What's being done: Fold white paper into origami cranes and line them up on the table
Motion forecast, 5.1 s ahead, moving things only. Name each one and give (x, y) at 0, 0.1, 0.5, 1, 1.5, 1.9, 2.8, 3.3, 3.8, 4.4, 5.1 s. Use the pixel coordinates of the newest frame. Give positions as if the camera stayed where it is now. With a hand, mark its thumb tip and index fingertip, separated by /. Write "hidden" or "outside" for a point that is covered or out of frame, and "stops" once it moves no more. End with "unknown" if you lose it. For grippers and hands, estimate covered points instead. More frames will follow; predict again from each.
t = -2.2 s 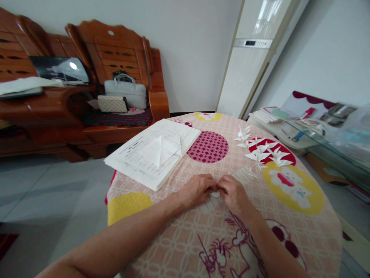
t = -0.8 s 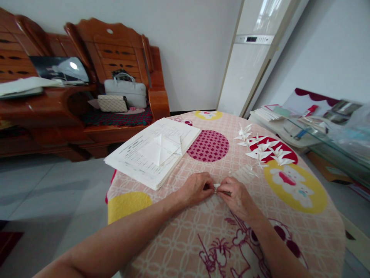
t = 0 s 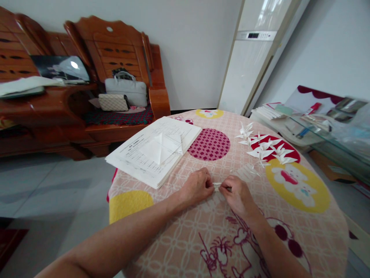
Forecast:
partly folded white paper crane: (217, 185) (217, 186) (216, 185) (218, 186) (219, 186) (221, 186) (224, 173) (223, 173) stops
left hand: (211, 186)/(211, 190) (211, 187)/(210, 190) (210, 186)/(210, 190) (212, 189)/(216, 190) (212, 193)/(213, 196) (205, 192)/(208, 197) (218, 180)/(213, 180) (225, 172)/(219, 175) (215, 173)/(216, 174) (217, 171)/(216, 172) (219, 174)/(215, 176)
right hand: (223, 187)/(222, 193) (223, 187)/(223, 193) (222, 186)/(222, 193) (222, 186)/(222, 192) (225, 189)/(222, 191) (235, 189)/(230, 188) (224, 179)/(224, 173) (224, 170)/(223, 176) (221, 172)/(222, 178) stops

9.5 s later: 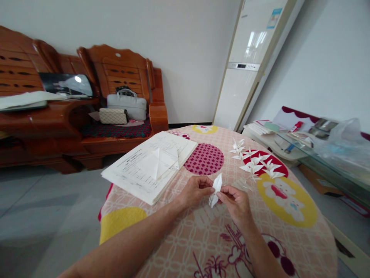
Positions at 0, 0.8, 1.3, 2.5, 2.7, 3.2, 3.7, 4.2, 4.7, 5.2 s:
partly folded white paper crane: (216, 189) (214, 188) (213, 192) (212, 199) (215, 203) (222, 218) (218, 183) (218, 196) (213, 202) (213, 206)
left hand: (218, 191)/(214, 190) (218, 190)/(212, 186) (218, 190)/(210, 193) (218, 193)/(211, 196) (218, 191)/(213, 196) (219, 204)/(212, 207) (212, 181)/(208, 189) (219, 193)/(213, 198) (209, 201)/(208, 206) (208, 204)/(213, 206)
right hand: (218, 193)/(217, 195) (216, 192)/(216, 193) (215, 194)/(216, 199) (213, 198)/(212, 206) (216, 200)/(216, 206) (220, 209)/(224, 213) (219, 188)/(214, 192) (221, 192)/(224, 202) (215, 198)/(219, 206) (220, 204)/(214, 204)

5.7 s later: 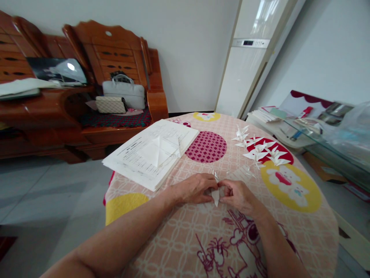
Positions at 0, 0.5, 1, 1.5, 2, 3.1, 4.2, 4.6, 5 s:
left hand: (214, 202)/(217, 193) (213, 196)/(216, 195) (213, 188)/(215, 191) (211, 183)/(210, 186) (211, 182)/(210, 184) (210, 179)/(208, 183) (212, 181)/(209, 181) stops
right hand: (221, 199)/(216, 191) (222, 199)/(216, 189) (220, 191)/(216, 191) (219, 186)/(218, 192) (219, 183)/(219, 189) (218, 181)/(218, 186) (218, 182)/(218, 186) (217, 183)/(219, 187) (220, 185)/(219, 186)

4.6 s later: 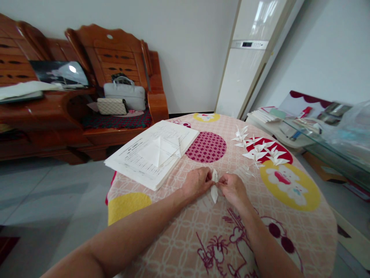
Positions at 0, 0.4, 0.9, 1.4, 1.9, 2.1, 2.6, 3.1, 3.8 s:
partly folded white paper crane: (214, 187) (215, 186) (214, 186) (215, 187) (216, 184) (217, 184) (218, 184) (218, 182) (214, 174)
left hand: (211, 182)/(210, 180) (212, 182)/(210, 180) (210, 182)/(210, 179) (212, 183)/(211, 180) (217, 181)/(213, 170) (219, 180)/(216, 169) (216, 182)/(217, 165) (218, 180)/(215, 159) (216, 171)/(213, 174)

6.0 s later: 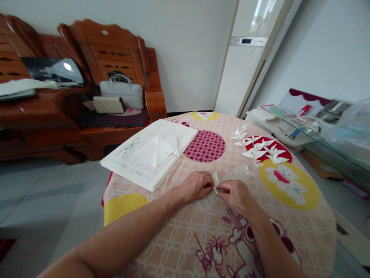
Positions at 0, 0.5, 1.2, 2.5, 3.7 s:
partly folded white paper crane: (216, 184) (216, 183) (216, 180) (215, 179) (218, 176)
right hand: (219, 193)/(215, 192) (219, 190)/(221, 194) (219, 185)/(222, 192) stops

